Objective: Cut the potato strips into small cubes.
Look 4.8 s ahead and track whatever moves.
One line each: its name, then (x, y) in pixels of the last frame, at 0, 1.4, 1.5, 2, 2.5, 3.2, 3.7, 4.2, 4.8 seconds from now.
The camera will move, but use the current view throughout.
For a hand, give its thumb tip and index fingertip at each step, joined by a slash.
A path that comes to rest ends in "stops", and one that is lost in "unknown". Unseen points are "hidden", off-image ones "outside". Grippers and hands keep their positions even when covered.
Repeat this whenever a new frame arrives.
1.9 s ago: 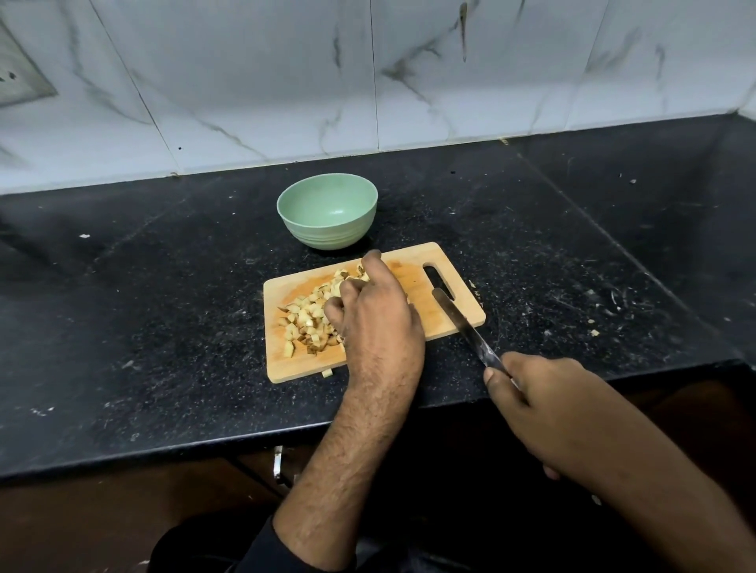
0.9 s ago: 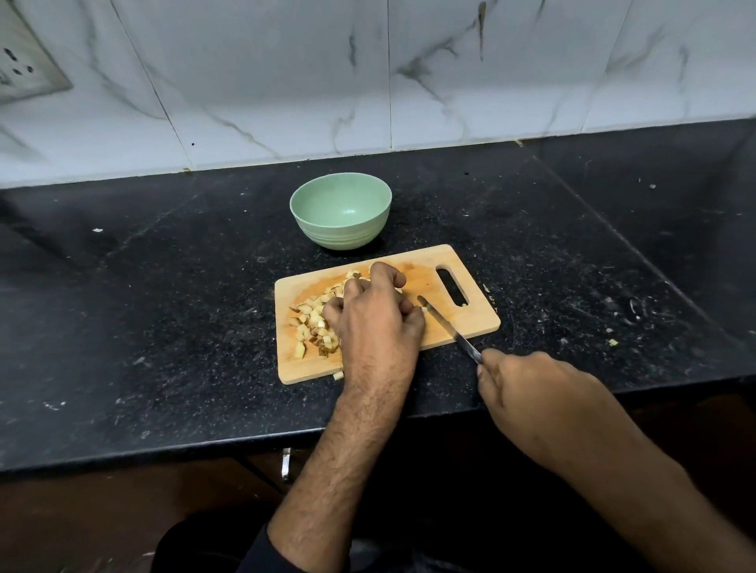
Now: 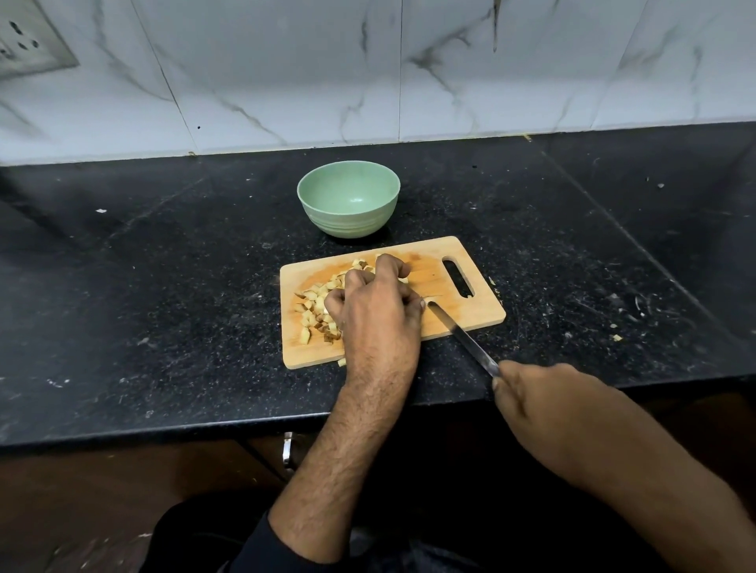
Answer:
black-handled knife: (494, 370) (487, 360) (478, 359) (478, 354) (428, 332) (457, 320) (483, 300) (471, 305) (481, 313)
pile of potato cubes: (324, 305) (324, 305) (324, 305) (324, 305) (383, 302) (379, 292) (385, 293) (385, 293) (342, 306)
left hand: (419, 293)/(405, 261) (406, 299)/(394, 257) (403, 299)/(392, 257) (419, 295)/(414, 265) (365, 262)/(361, 236) (409, 276)/(390, 270) (428, 311)/(406, 283) (389, 286)/(383, 280) (265, 230)/(315, 246)
right hand: (491, 364)/(504, 389) (483, 359)/(501, 387) (474, 354)/(494, 381) (476, 355)/(485, 390) (419, 328)/(423, 353) (436, 309)/(449, 325) (474, 299)/(471, 283) (459, 304)/(472, 293) (344, 240)/(340, 246)

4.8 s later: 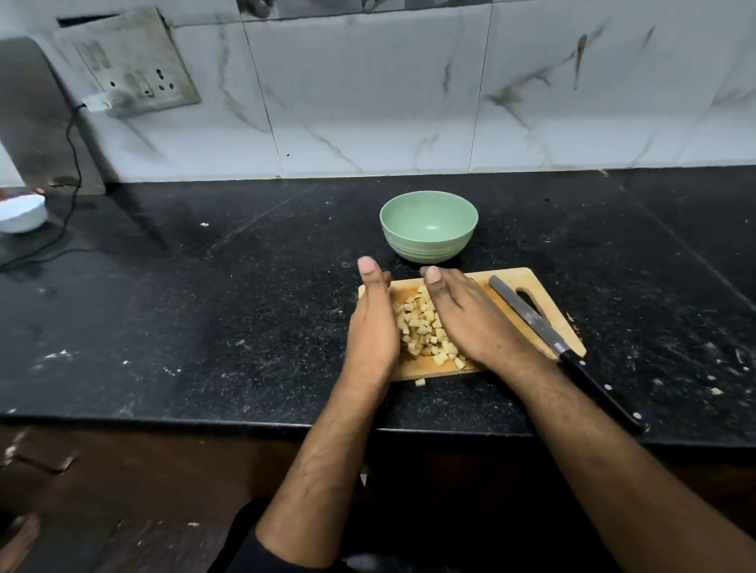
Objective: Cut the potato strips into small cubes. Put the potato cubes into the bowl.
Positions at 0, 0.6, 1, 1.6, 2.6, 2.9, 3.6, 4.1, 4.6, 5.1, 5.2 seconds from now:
pile of potato cubes: (423, 328) (419, 287) (433, 267) (431, 136) (425, 163) stops
small handful of potato cubes: hidden hidden hidden (435, 329) (435, 329) (435, 329) (428, 309) (423, 294) (427, 303) stops
left hand: (368, 254)/(397, 269) (387, 262)/(421, 257) (390, 232)/(432, 238) (382, 115)/(440, 111) (361, 146)/(410, 148) (354, 153)/(401, 166) (358, 219)/(409, 254) (376, 219)/(405, 247) (403, 270)/(408, 264) (412, 277)/(410, 268) (409, 281)/(410, 269)
right hand: (431, 267)/(419, 270) (426, 261)/(415, 270) (439, 234)/(424, 240) (445, 108)/(430, 117) (444, 130)/(416, 163) (419, 128)/(414, 154) (404, 317)/(402, 296) (437, 262)/(428, 258) (419, 268)/(418, 270) (434, 274)/(421, 266) (433, 282)/(420, 278)

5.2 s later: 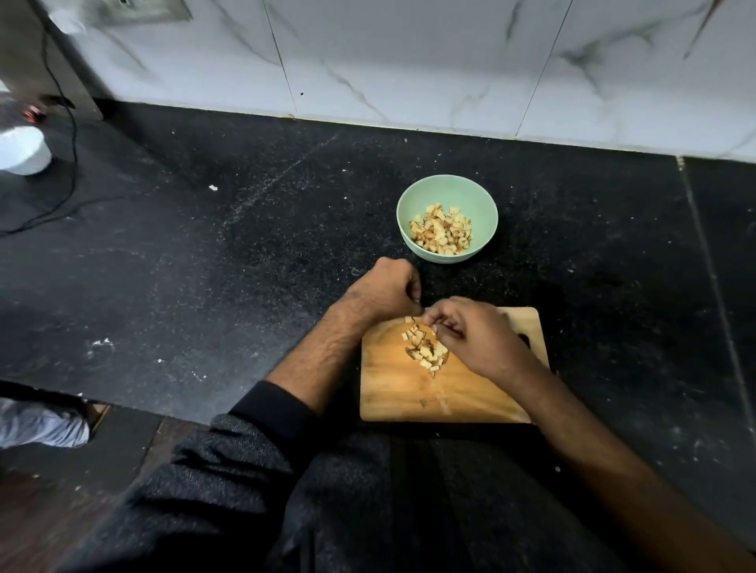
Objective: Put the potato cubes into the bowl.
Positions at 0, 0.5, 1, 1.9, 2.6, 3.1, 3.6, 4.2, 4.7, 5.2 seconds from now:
small handful of potato cubes: (425, 347) (421, 349) (427, 357) (439, 371) (435, 366) (425, 366) (468, 296) hidden hidden hidden
left hand: (413, 311)/(416, 302) (408, 333)/(419, 326) (379, 307)/(387, 305) (407, 445)/(416, 436) (381, 432)/(401, 416) (391, 403)/(388, 400) (423, 302)/(434, 289) (419, 186)/(426, 178) (434, 280)/(439, 275) (449, 369)/(451, 357)
right hand: (435, 327)/(423, 323) (431, 353)/(424, 318) (400, 369)/(387, 346) (441, 452)/(429, 441) (429, 377)/(428, 336) (420, 363)/(422, 367) (474, 269)/(461, 267) (476, 150)/(454, 165) (453, 281)/(442, 268) (452, 379)/(457, 367)

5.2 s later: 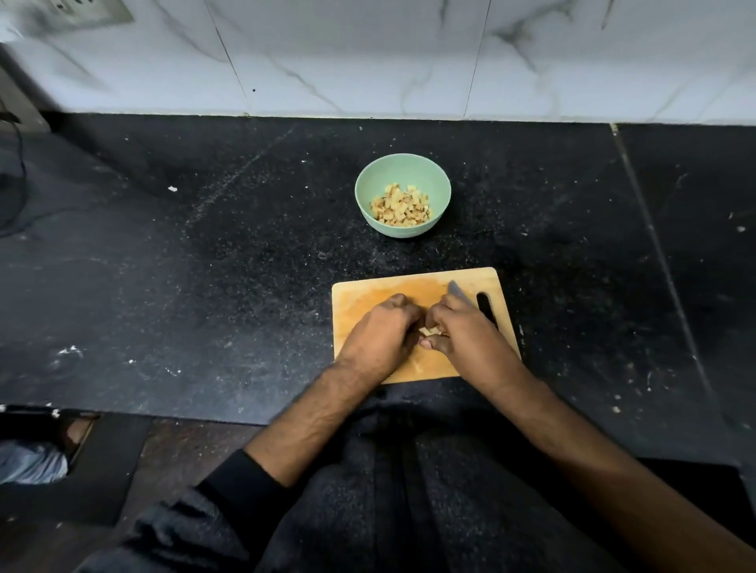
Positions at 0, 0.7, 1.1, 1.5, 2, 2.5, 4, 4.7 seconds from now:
black-handled knife: (462, 298) (462, 298) (462, 298) (462, 298) (462, 298) (462, 298) (462, 298) (494, 321)
left hand: (419, 334)/(420, 323) (403, 299)/(404, 293) (403, 186)/(404, 186) (383, 181)/(388, 171) (385, 250)/(388, 246) (391, 296)/(398, 294) (387, 269)/(348, 250) (412, 321)/(375, 274)
right hand: (423, 344)/(427, 332) (416, 299)/(409, 290) (416, 190)/(408, 181) (416, 159)/(406, 155) (401, 302)/(396, 295) (418, 229)/(406, 221) (474, 292)/(483, 286) (489, 286)/(492, 282)

